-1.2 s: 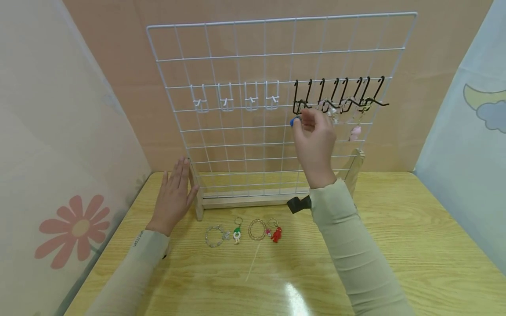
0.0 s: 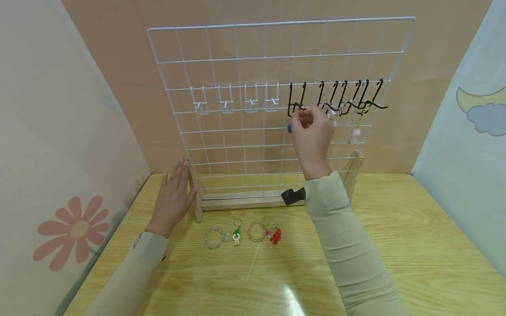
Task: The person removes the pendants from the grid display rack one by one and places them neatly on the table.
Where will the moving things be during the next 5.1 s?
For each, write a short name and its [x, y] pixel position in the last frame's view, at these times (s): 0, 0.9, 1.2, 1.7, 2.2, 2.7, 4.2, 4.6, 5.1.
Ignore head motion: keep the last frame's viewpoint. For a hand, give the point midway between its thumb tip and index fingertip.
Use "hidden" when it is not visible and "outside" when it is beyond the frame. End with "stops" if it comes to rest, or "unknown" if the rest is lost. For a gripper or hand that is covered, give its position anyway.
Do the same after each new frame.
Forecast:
blue figure keychain: [290, 128] [294, 132] [298, 133] [303, 134] [303, 138] [304, 164] [296, 230] [292, 231] [289, 229]
right hand: [301, 113] [298, 114] [300, 115] [306, 116] [305, 120] [305, 149] [293, 222] stops

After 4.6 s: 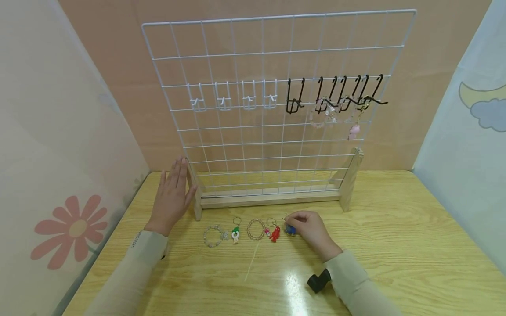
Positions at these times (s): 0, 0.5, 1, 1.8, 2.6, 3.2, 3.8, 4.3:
pale pink bead bracelet with charm: [319, 115] [319, 115] [319, 115] [319, 115] [319, 115] [320, 116] [329, 111] [338, 115]
right hand: [290, 222] [289, 221] [294, 219] [300, 195] [326, 133] [325, 123] [341, 110] [341, 109]

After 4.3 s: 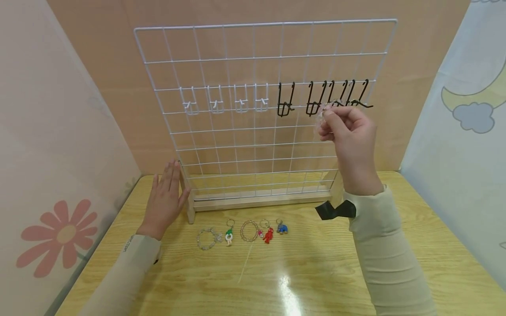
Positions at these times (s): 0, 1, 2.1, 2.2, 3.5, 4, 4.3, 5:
pale pink bead bracelet with charm: [325, 117] [300, 169] [301, 223] [301, 224] [298, 230] stops
right hand: [329, 111] [308, 162] [303, 217] [303, 218] [305, 204] [315, 178] [326, 159] [338, 126]

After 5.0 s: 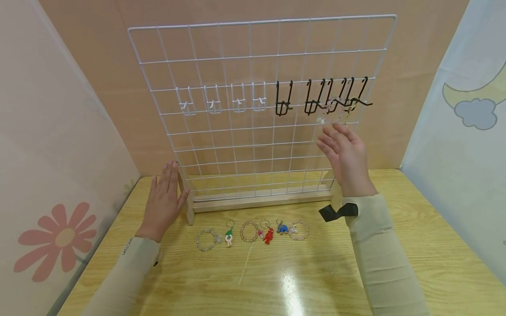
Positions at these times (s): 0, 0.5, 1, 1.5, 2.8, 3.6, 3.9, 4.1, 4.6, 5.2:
pink bead bracelet with clear butterfly charm: [328, 113] [330, 113] [335, 112] [337, 116] [322, 159] [313, 197] [310, 210] [311, 215] [314, 218] [316, 219]
right hand: [337, 125] [340, 121] [348, 114] [351, 108] [330, 153] [318, 193] [316, 205] [316, 210] [321, 214] [323, 213]

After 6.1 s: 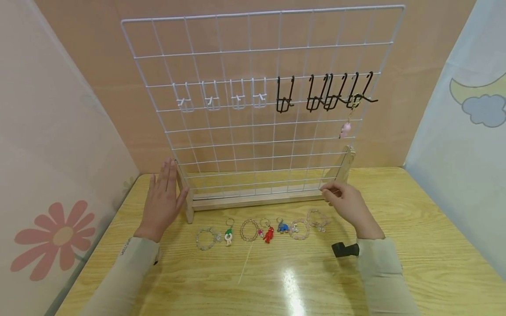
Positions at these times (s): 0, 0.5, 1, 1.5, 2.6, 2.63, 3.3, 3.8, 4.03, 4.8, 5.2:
pink figure keychain with gold ring: [345, 129] [345, 129] [345, 129] [345, 129] [349, 135] [350, 135] [360, 133] [366, 141] [359, 152] [339, 198] [341, 216]
right hand: [328, 191] [347, 156] [364, 118] [359, 108] [361, 107] [362, 108] [372, 105] [378, 111] [372, 125] [343, 180] [341, 201]

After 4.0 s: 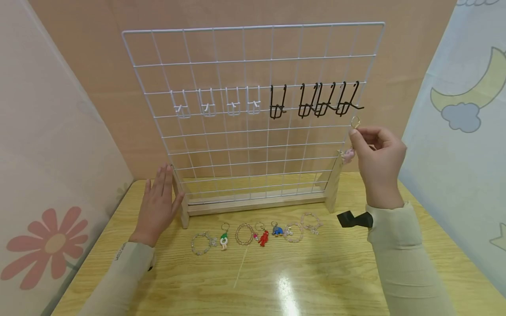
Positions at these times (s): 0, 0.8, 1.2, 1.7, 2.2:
pink figure keychain with gold ring: [348, 155] [331, 200] [332, 217] [335, 228] [331, 226]
right hand: [358, 130] [334, 183] [333, 203] [333, 212] [334, 212]

